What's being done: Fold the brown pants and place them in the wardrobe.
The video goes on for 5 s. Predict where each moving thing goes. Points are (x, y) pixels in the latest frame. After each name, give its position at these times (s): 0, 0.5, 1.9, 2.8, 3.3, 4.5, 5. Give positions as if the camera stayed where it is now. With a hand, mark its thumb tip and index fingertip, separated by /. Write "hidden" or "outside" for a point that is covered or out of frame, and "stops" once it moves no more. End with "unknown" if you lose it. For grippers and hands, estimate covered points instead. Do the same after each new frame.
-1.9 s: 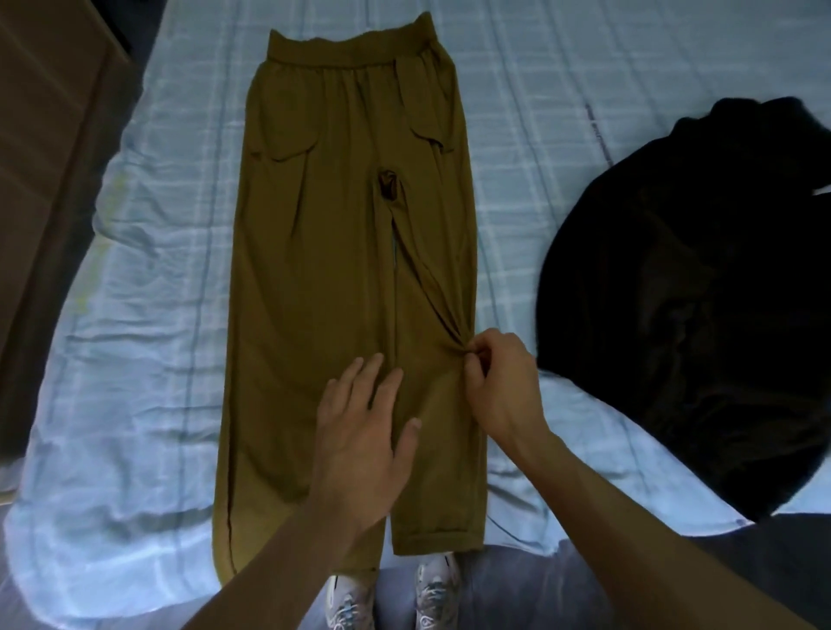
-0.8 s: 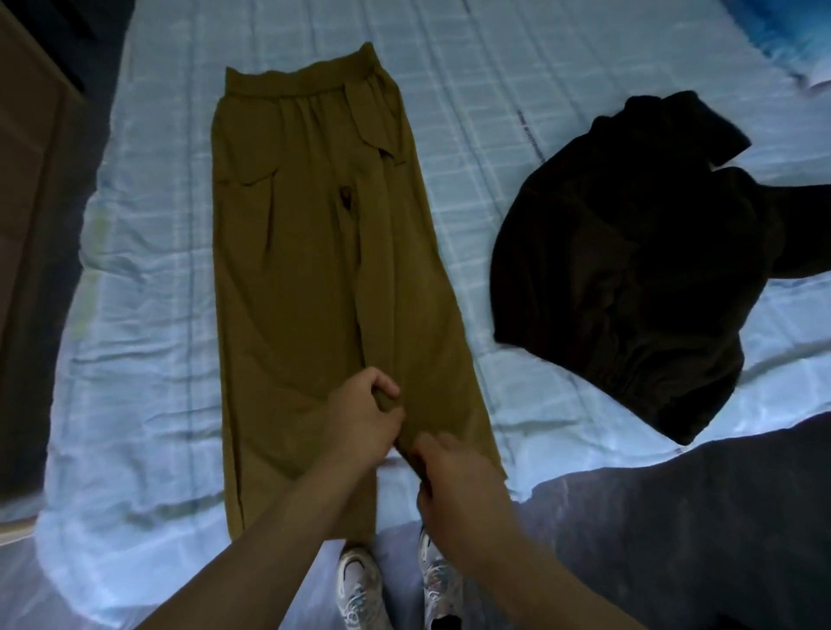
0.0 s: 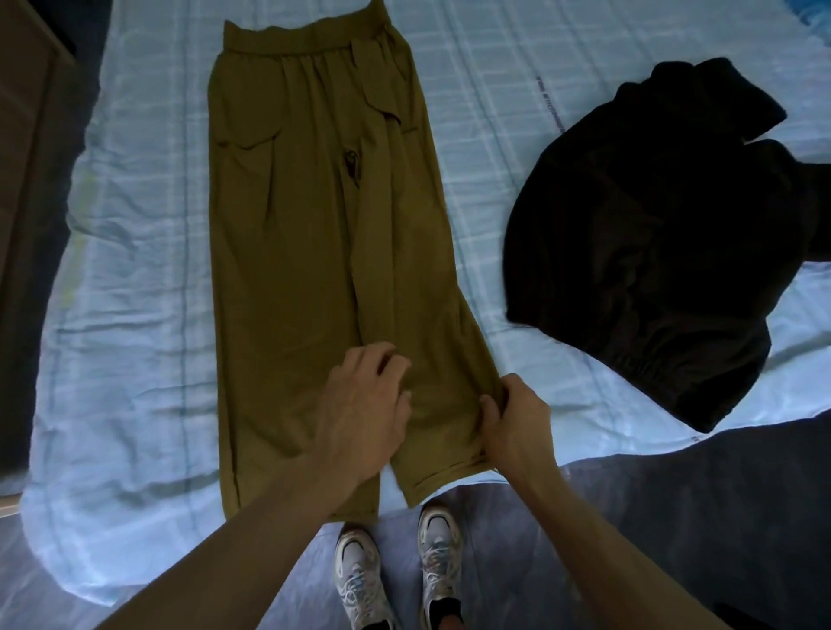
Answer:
olive brown pants: (335, 266) (352, 259) (284, 202) (295, 121) (287, 75) (299, 135) (290, 125)
left hand: (405, 396)/(403, 370) (481, 353)/(499, 355) (274, 234)/(276, 240) (355, 77)/(347, 58) outside (254, 40)/(243, 36) (268, 47)/(269, 31)
right hand: (489, 392)/(492, 394) (509, 437)/(515, 433) (345, 235)/(341, 236) (362, 70)/(374, 75) outside (302, 38)/(314, 40) (283, 56)/(285, 35)

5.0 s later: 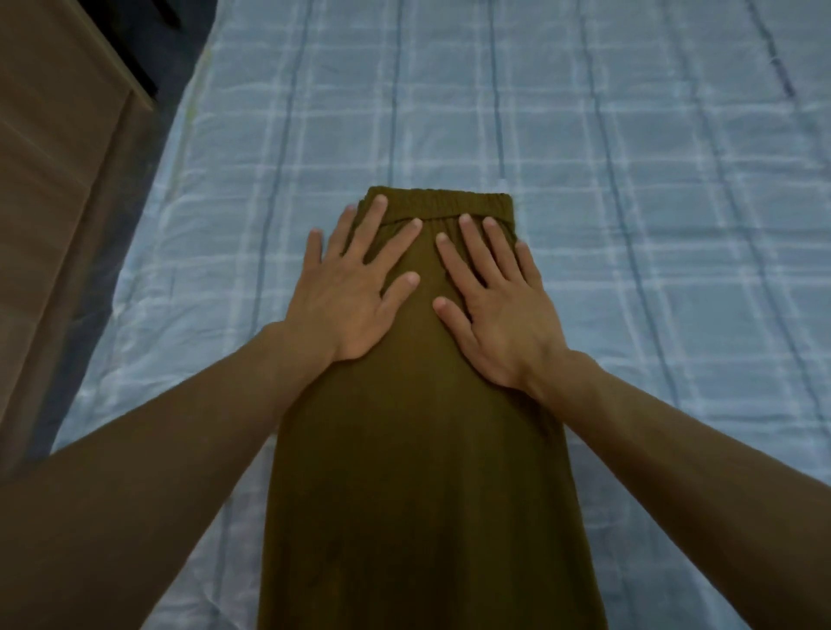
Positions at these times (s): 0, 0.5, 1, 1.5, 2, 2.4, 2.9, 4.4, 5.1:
olive brown pants: (428, 422) (425, 394) (430, 470) outside hidden hidden outside outside outside
left hand: (411, 270)/(414, 224) (415, 223)/(385, 228) (404, 225)/(377, 191) (224, 475)/(69, 412) unknown
right hand: (439, 296)/(444, 238) (465, 201)/(493, 224) (490, 230)/(502, 211) (675, 485)/(699, 289) unknown

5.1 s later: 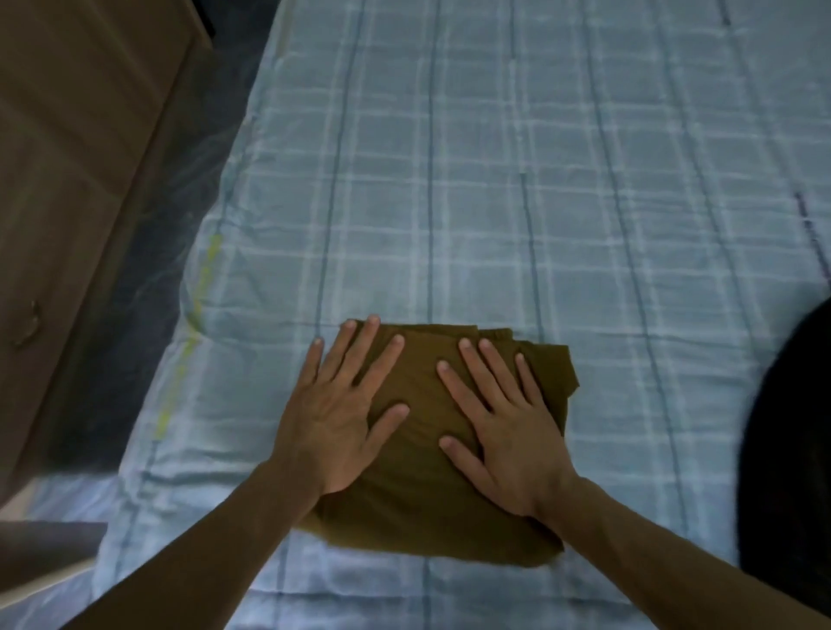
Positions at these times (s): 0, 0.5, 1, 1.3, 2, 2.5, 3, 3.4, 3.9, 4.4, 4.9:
olive brown pants: (428, 442) (436, 444) (436, 432) (441, 407) (437, 363) (443, 354) (438, 353) (330, 483) outside hidden hidden
left hand: (401, 403)/(392, 338) (402, 450)/(402, 378) (344, 519)/(383, 477) (375, 435)/(373, 424) (409, 361)/(407, 328) (420, 412)/(412, 313) (368, 375)/(402, 333) (257, 508)/(292, 457) outside unknown
right hand: (443, 432)/(448, 361) (467, 439)/(479, 369) (479, 534)/(451, 468) (498, 443)/(506, 455) (441, 415)/(457, 344) (449, 407)/(468, 324) (503, 371)/(477, 334) (415, 466)/(378, 428) outside unknown

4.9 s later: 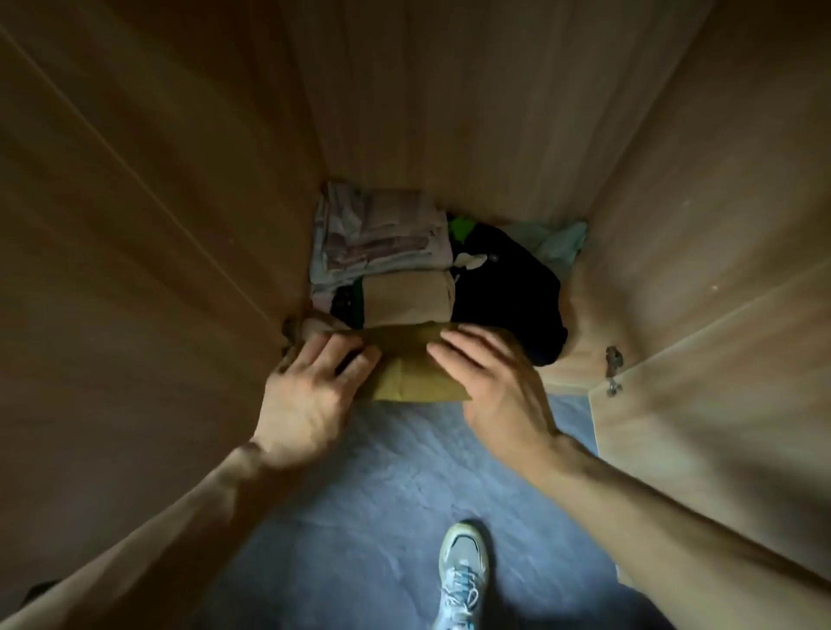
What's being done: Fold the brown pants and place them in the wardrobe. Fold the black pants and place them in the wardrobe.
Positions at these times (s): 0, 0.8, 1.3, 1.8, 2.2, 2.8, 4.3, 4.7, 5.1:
olive brown pants: (405, 364) (404, 289) (400, 309) (400, 304) (413, 303) (413, 303) (413, 303) hidden hidden
left hand: (350, 388)/(368, 350) (367, 297)/(383, 281) (387, 333)/(383, 303) (401, 320)/(390, 289) (401, 311)/(389, 285) (366, 276)/(353, 252) unknown
right hand: (474, 382)/(438, 343) (441, 301)/(423, 281) (419, 332)/(414, 300) (400, 325)/(409, 288) (398, 313)/(411, 282) (414, 257)/(433, 220) unknown

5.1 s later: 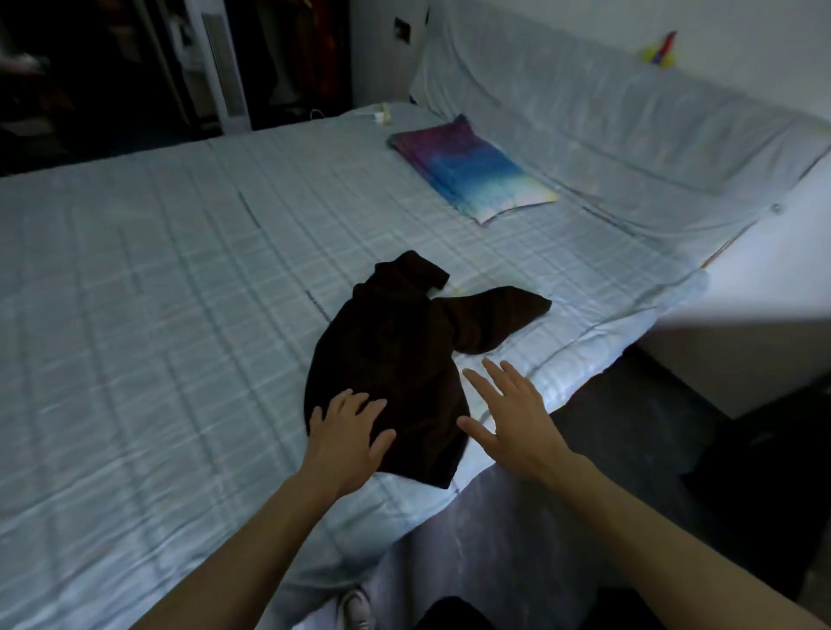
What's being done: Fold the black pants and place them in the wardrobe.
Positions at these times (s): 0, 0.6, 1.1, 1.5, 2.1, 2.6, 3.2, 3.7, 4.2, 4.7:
black pants: (393, 357) (393, 357) (393, 357) (393, 359) (377, 316) (374, 335) outside hidden hidden hidden
left hand: (392, 427)/(381, 396) (366, 439)/(362, 414) (342, 477)/(358, 436) (328, 461)/(352, 425) (287, 353)/(322, 327) (234, 354)/(254, 323) unknown
right hand: (461, 415)/(468, 368) (414, 435)/(417, 401) (398, 492)/(409, 437) (419, 464)/(413, 426) (440, 347)/(441, 331) (465, 270)/(455, 258) unknown

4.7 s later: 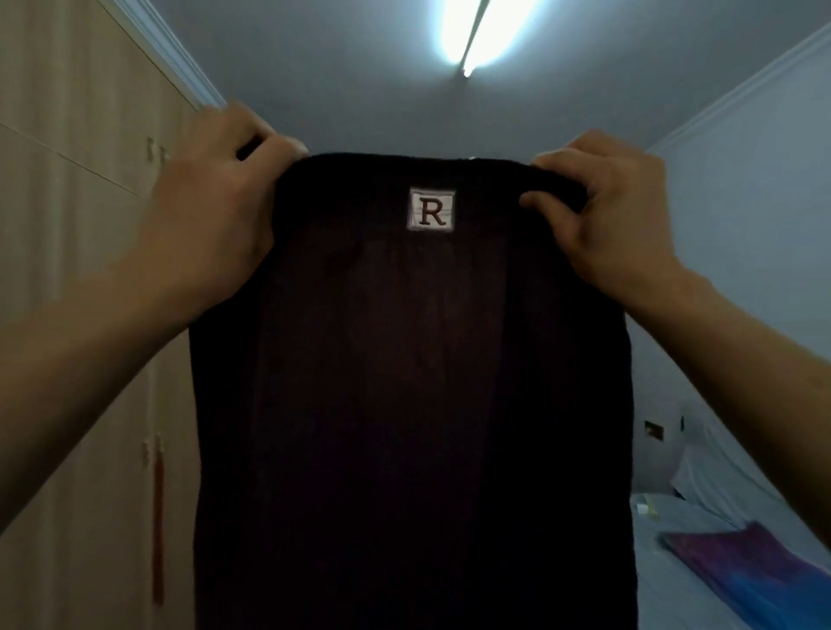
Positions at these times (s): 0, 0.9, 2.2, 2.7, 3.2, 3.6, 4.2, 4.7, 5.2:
black pants: (415, 416) (433, 499) outside outside outside outside outside outside outside
left hand: (306, 163)/(294, 146) (388, 408)/(393, 400) outside outside outside outside outside outside outside
right hand: (528, 189)/(533, 170) (466, 405)/(465, 397) outside outside outside outside outside outside outside

